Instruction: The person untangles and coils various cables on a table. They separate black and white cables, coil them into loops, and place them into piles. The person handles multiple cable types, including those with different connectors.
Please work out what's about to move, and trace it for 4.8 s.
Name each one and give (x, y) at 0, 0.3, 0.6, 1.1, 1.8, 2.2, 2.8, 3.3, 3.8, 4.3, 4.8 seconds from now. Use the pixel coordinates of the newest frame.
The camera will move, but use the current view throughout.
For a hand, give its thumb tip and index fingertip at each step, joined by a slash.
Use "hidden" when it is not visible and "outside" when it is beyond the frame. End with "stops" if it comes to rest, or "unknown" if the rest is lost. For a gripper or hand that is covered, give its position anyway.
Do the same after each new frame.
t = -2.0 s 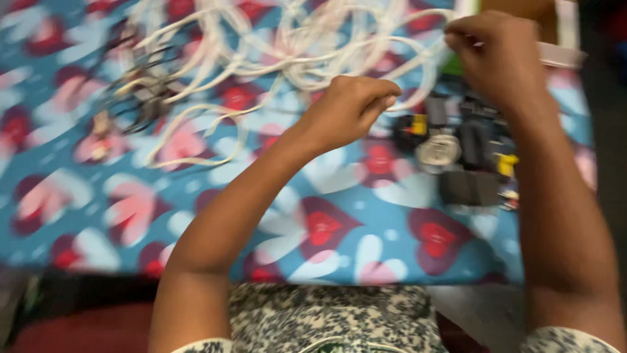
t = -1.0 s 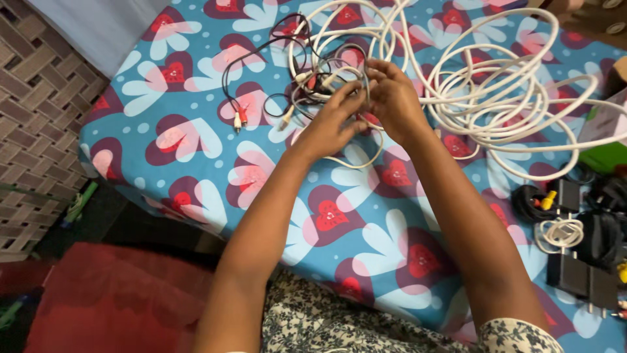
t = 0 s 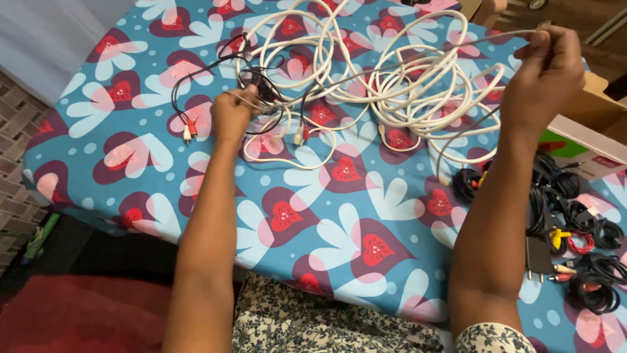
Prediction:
grey cable with red and white plugs: (431, 55) (463, 28) (490, 14) (422, 65) (516, 45) (408, 99) (437, 70) (396, 92) (411, 81) (390, 116) (381, 87)
left hand: (256, 90)/(257, 102) (277, 119)/(267, 120) (347, 116)/(342, 101) (370, 75)/(363, 73) (330, 76)/(321, 80) (327, 18)/(338, 43) (372, 109)/(370, 92) (168, 19)/(180, 24) (372, 92)/(368, 69) (385, 71)/(387, 65) (226, 52)/(234, 64)
right hand: (543, 33)/(532, 43) (545, 32)/(533, 41) (569, 21)/(553, 27) (427, 79)/(444, 41) (586, 45)/(546, 55) (404, 102)/(393, 139) (396, 84)/(403, 83) (410, 103)/(418, 102) (440, 76)/(442, 72) (417, 71)/(419, 71) (464, 74)/(460, 77)

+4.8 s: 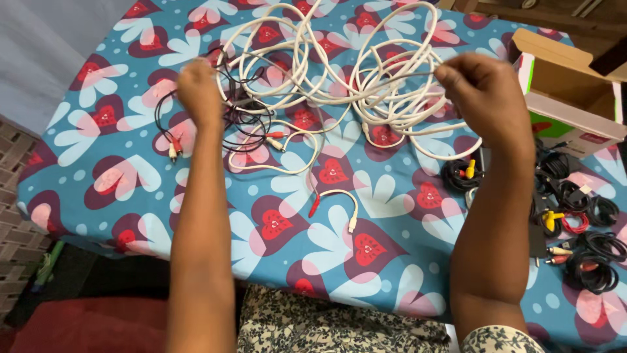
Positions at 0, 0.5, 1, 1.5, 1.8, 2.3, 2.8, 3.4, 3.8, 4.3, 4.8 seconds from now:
grey cable with red and white plugs: (362, 88) (393, 131) (368, 148) (326, 141) (331, 131) (350, 135) (343, 131) (326, 105) (361, 129) (299, 108) (348, 130)
left hand: (205, 65)/(215, 77) (369, 84)/(362, 79) (347, 74)/(362, 85) (318, 85)/(320, 71) (319, 98)/(327, 90) (347, 132)/(363, 127) (333, 128)/(347, 118) (327, 109)/(332, 93) (352, 143)/(367, 137) (292, 96)/(301, 87) (348, 130)/(358, 127)
right hand: (440, 71)/(438, 73) (394, 80)/(387, 66) (362, 86)/(359, 66) (324, 141)/(329, 137) (339, 138)/(340, 130) (360, 118)/(358, 107) (350, 120)/(345, 116) (348, 146)/(344, 138) (371, 104)/(374, 101) (321, 149)/(325, 146) (357, 119)/(359, 109)

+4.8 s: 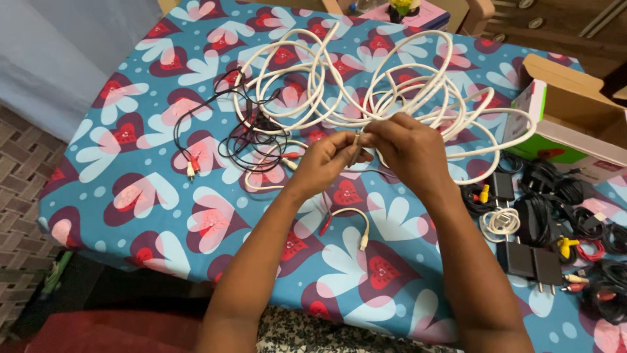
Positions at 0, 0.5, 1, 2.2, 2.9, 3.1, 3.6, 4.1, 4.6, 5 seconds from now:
grey cable with red and white plugs: (357, 147) (361, 150) (353, 147) (329, 135) (350, 135) (356, 148) (323, 130) (341, 132) (337, 141) (297, 115)
left hand: (356, 147)/(366, 143) (355, 145)/(372, 145) (345, 137)/(358, 141) (322, 123)/(336, 126) (351, 141)/(359, 134) (355, 149)/(369, 146) (313, 122)/(325, 122) (341, 132)/(349, 132) (325, 133)/(343, 140) (283, 104)/(297, 97)
right hand: (366, 138)/(367, 128) (370, 127)/(374, 122) (372, 124)/(374, 128) (350, 141)/(352, 140) (361, 141)/(362, 135) (365, 138)/(369, 128) (341, 154)/(337, 148) (350, 144)/(354, 137) (360, 134)/(357, 134) (330, 169)/(322, 172)

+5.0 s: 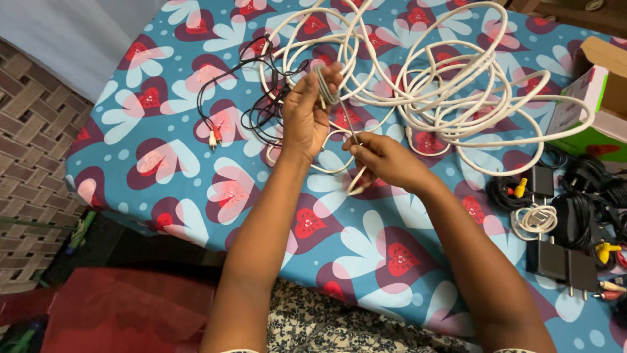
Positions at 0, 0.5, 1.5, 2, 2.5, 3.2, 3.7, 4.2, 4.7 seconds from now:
grey cable with red and white plugs: (326, 90) (288, 72) (336, 97) (365, 108) (364, 110) (365, 114) (341, 97) (361, 104) (377, 119)
left hand: (312, 77)/(327, 71) (295, 70)/(298, 68) (328, 84)/(346, 86) (348, 93)/(361, 101) (348, 95)/(362, 103) (349, 99)/(365, 111) (319, 82)/(334, 91) (347, 96)/(367, 96) (371, 123)/(382, 126)
right hand: (354, 150)/(346, 153) (370, 144)/(360, 135) (354, 143)/(356, 134) (369, 122)/(389, 104) (370, 123)/(376, 97) (388, 126)/(387, 92) (357, 138)/(360, 116) (366, 128)/(374, 119) (374, 142)/(384, 136)

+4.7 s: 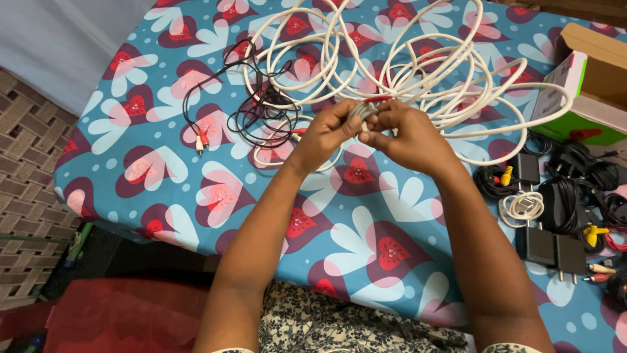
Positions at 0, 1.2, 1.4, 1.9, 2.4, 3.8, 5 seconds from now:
grey cable with red and white plugs: (363, 114) (351, 104) (349, 103) (358, 117) (361, 121) (362, 118) (374, 126)
left hand: (357, 119)/(369, 121) (347, 105)/(362, 102) (346, 104)/(360, 100) (352, 114)/(369, 110) (353, 111)/(366, 113) (363, 109)/(363, 117) (369, 120)/(371, 119)
right hand: (361, 137)/(372, 131) (359, 122)/(360, 112) (356, 120)/(363, 103) (357, 132)/(361, 100) (382, 106)/(368, 111) (394, 109)/(391, 97) (389, 104)/(382, 101)

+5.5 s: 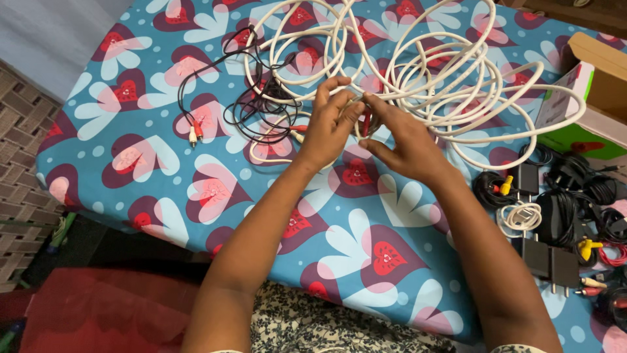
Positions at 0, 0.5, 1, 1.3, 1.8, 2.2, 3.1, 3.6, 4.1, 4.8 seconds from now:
grey cable with red and white plugs: (364, 118) (376, 122) (382, 134) (384, 124) (376, 118) (377, 120) (377, 124) (382, 125) (377, 127) (377, 121)
left hand: (364, 107)/(363, 104) (372, 115)/(370, 106) (381, 123)/(381, 119) (383, 119)/(378, 124) (373, 107)/(374, 106) (372, 107)/(374, 112) (370, 107)/(376, 115) (375, 109)/(383, 118) (378, 112)/(375, 115) (372, 108)/(375, 99)
right hand: (365, 147)/(367, 95) (372, 132)/(370, 100) (390, 115)/(380, 115) (423, 91)/(415, 94) (387, 121)/(396, 84) (388, 118)/(394, 83) (394, 114)/(387, 108) (407, 99)/(404, 99) (404, 109)/(390, 102) (403, 106)/(389, 99)

